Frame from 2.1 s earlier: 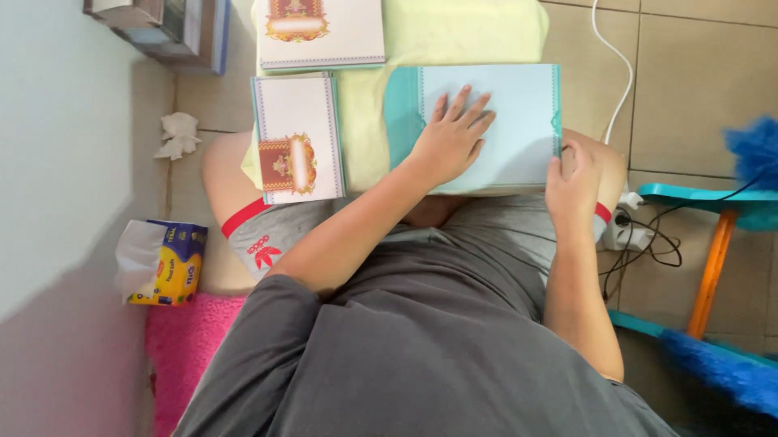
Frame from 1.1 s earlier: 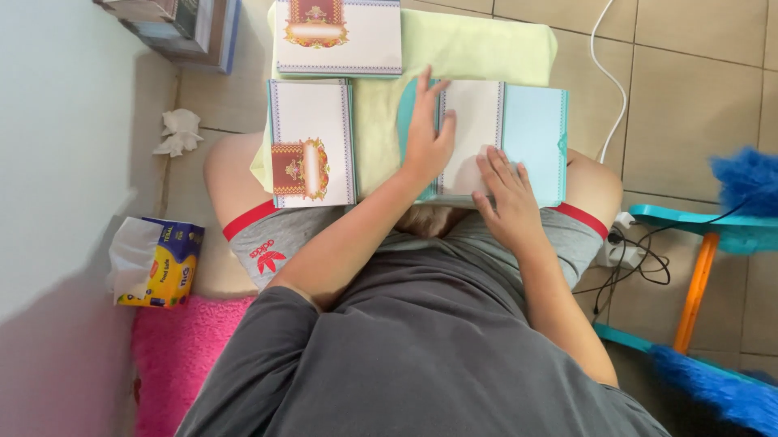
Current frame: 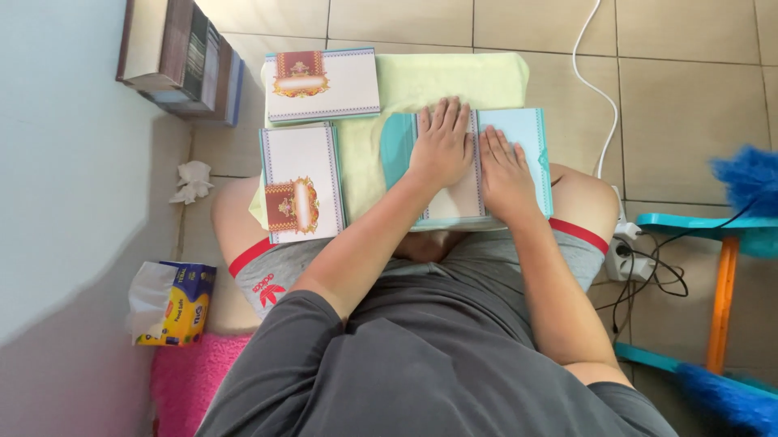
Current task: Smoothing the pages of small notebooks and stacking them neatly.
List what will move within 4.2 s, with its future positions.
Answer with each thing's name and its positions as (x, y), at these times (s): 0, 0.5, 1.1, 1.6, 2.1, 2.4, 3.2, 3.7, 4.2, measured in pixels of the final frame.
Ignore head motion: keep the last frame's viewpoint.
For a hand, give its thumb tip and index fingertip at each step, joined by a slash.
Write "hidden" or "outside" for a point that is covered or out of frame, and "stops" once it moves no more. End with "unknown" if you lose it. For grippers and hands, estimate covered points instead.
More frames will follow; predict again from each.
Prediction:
right hand: (487, 167)/(481, 135) (477, 180)/(476, 150) (476, 178)/(475, 147) (471, 129)/(472, 101) (478, 187)/(477, 158) (474, 131)/(470, 104) (471, 131)/(474, 102) (472, 192)/(471, 161) (464, 149)/(467, 121)

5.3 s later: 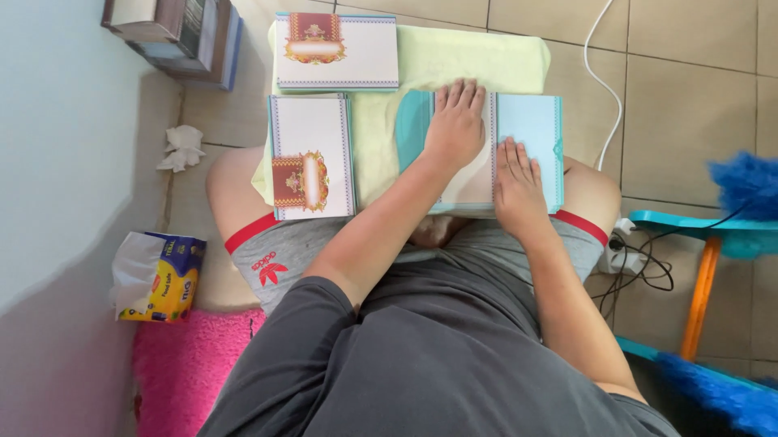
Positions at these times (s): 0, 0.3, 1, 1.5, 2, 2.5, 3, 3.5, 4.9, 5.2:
teal and white folding card: (455, 148) (452, 153) (456, 152) (456, 154) (455, 151) (451, 149) (453, 151) (459, 150) (436, 159) (434, 159)
left hand: (478, 117)/(478, 87) (476, 123)/(478, 94) (481, 120)/(483, 92) (476, 125)/(480, 94) (475, 123)/(475, 93) (482, 121)/(479, 82) (482, 115)/(470, 74) (486, 111)/(478, 71) (456, 131)/(460, 99) (454, 140)/(455, 114)
right hand: (498, 184)/(503, 147) (497, 136)/(496, 103) (503, 133)/(500, 101) (496, 201)/(497, 166) (490, 141)/(486, 109) (491, 153)/(495, 119) (479, 211)/(505, 172) (501, 194)/(503, 170) (483, 188)/(472, 173) (481, 185)/(466, 157)

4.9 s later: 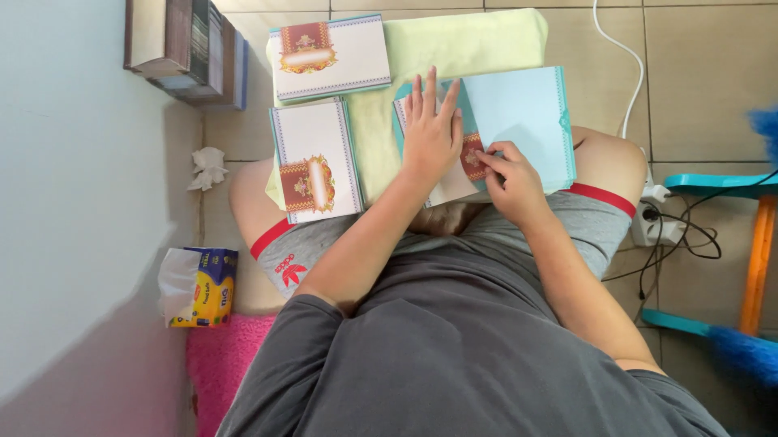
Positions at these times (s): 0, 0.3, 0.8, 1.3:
left hand: (456, 113)/(457, 80) (456, 123)/(455, 96) (459, 124)/(453, 106) (455, 123)/(448, 105)
right hand: (488, 169)/(476, 154) (486, 165)/(468, 139) (495, 183)/(475, 151) (473, 131)/(460, 99)

